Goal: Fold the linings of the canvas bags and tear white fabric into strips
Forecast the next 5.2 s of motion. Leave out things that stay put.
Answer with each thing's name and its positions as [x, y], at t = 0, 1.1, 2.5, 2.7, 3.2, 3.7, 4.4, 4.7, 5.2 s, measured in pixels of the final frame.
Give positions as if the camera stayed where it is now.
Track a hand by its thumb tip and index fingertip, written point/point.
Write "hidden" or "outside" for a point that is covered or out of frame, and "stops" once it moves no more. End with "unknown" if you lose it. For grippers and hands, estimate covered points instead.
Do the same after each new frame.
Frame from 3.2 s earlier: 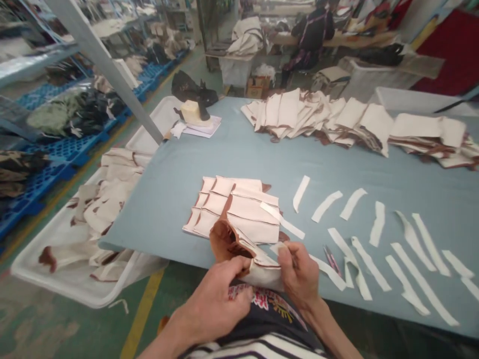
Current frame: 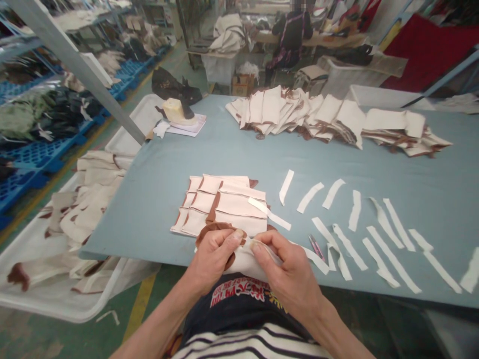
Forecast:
cream canvas bag with brown lining: [238, 255] [236, 248] [224, 251] [223, 249] [224, 251] [240, 265] [234, 273] [240, 293] [238, 293]
white fabric strip: [250, 245] [253, 241] [293, 250] [237, 250] [245, 259] [235, 252] [243, 307] [244, 321] [244, 335]
left hand: [245, 232]/[235, 253] [240, 227]/[231, 251] [235, 253]/[236, 264] [234, 251]/[239, 259] [234, 251]/[239, 256] [222, 233]/[231, 238] [223, 263]/[235, 265] [227, 285]/[244, 292] [225, 284]/[233, 280]
right hand: [256, 244]/[255, 254] [248, 235]/[254, 247] [241, 249]/[244, 254] [240, 248]/[245, 253] [240, 240]/[245, 250] [246, 204]/[247, 216] [241, 261]/[254, 263] [244, 287]/[251, 281] [252, 286]/[254, 297]

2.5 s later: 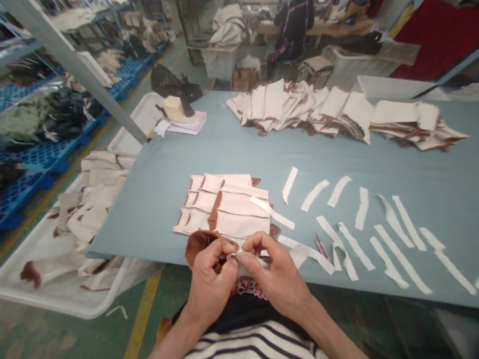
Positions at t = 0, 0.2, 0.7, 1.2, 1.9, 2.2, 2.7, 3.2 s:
cream canvas bag with brown lining: [225, 255] [224, 253] [225, 254] [243, 264] [236, 258] [240, 273] [241, 269] [243, 278]
white fabric strip: [296, 255] [238, 254] [246, 263] [236, 259] [244, 319] [245, 334] [245, 350] outside
left hand: [236, 257]/[237, 269] [235, 255]/[240, 263] [235, 255]/[240, 260] [222, 238]/[231, 243] [222, 272]/[235, 275] [227, 295]/[245, 305] [224, 296]/[233, 290] [238, 314]/[213, 320]
right hand: [242, 253]/[245, 259] [242, 252]/[246, 258] [241, 243]/[246, 253] [246, 207]/[248, 219] [242, 269]/[255, 272] [245, 297]/[252, 290] [253, 296]/[255, 309] [243, 313]/[259, 328]

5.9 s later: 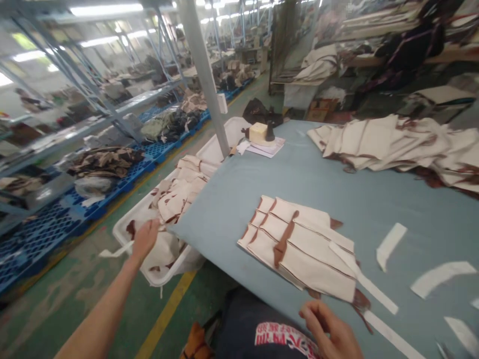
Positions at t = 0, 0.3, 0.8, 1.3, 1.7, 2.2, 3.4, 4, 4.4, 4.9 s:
cream canvas bag with brown lining: [316, 259] [316, 259] [324, 257] [331, 256] [367, 251] [354, 216] [334, 285] [340, 279] [354, 296] [329, 294]
left hand: [170, 222]/[166, 219] [256, 241]/[252, 234] [292, 243]/[287, 237] [305, 245]/[299, 242] [332, 229]/[323, 234] [311, 184]/[302, 184] [329, 288]/[321, 286] [342, 280]/[333, 282] [309, 295]/[316, 304] [308, 350]/[303, 298]

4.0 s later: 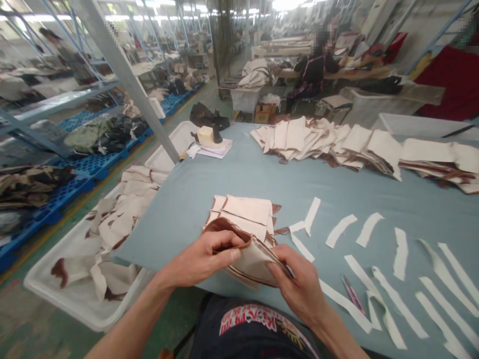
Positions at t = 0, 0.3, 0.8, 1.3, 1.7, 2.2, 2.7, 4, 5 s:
cream canvas bag with brown lining: [247, 255] [259, 265] [248, 269] [248, 251] [249, 255] [249, 257] hidden [289, 311] [283, 293]
left hand: [241, 256]/[241, 260] [230, 278]/[234, 284] [226, 326]/[233, 282] [221, 275]/[222, 279] [222, 264]/[222, 270] unknown
right hand: [270, 260]/[267, 264] [285, 277]/[275, 290] [288, 266]/[297, 275] [271, 215]/[276, 221] [262, 221]/[264, 224] [264, 231]/[262, 236] [280, 237]/[271, 242] [271, 283]/[282, 284] [272, 268]/[281, 278]

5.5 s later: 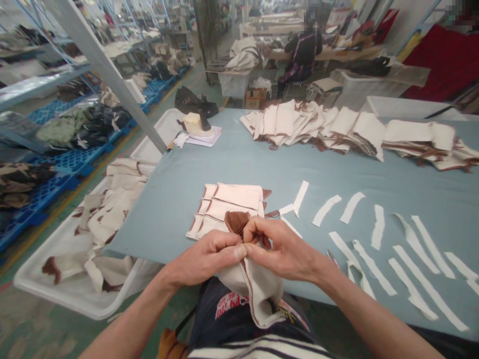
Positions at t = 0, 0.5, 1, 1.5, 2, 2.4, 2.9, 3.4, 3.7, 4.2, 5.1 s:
cream canvas bag with brown lining: [252, 271] [237, 266] [238, 241] [245, 253] [238, 249] [238, 248] [235, 245] [234, 240] [234, 244] [237, 253] [248, 238]
left hand: [249, 250]/[233, 265] [242, 243]/[230, 266] [251, 252]/[241, 270] [256, 244]/[255, 262] [248, 241]/[251, 262] [247, 244]/[246, 262] [246, 242]/[246, 256] [243, 234]/[240, 252] [245, 238]/[238, 257] [246, 245]/[239, 264] [255, 251]/[248, 265]
right hand: [245, 245]/[251, 247] [243, 251]/[247, 254] [252, 260]/[253, 259] [259, 249]/[261, 255] [261, 254]/[258, 255] [257, 261]/[254, 261] [250, 246]/[261, 261] [252, 249]/[258, 258] [249, 251]/[257, 262] [251, 270]/[268, 284] [274, 258]/[272, 268]

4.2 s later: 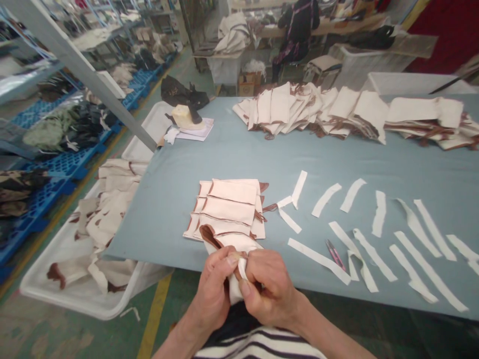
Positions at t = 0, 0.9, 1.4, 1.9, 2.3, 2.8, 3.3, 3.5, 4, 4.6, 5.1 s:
cream canvas bag with brown lining: [228, 261] [239, 246] [238, 238] [237, 232] [236, 228] [245, 242] [227, 255] [236, 258] [237, 259] [237, 252] [239, 250]
white fabric strip: [285, 215] [285, 215] [285, 215] [285, 200] [280, 209] [255, 241] [253, 262] [257, 253] [249, 251] [258, 257] [253, 245]
left hand: [237, 253]/[231, 272] [247, 260]/[240, 275] unknown
right hand: [243, 280]/[262, 296] [266, 270]/[266, 276] [291, 229]/[290, 236] [278, 206]/[282, 204] [277, 199]/[276, 204] [267, 249]/[247, 226] [272, 272]/[253, 248] [279, 243]/[268, 233] [249, 254]/[248, 258] [284, 216]/[282, 210] [255, 243]/[255, 244]

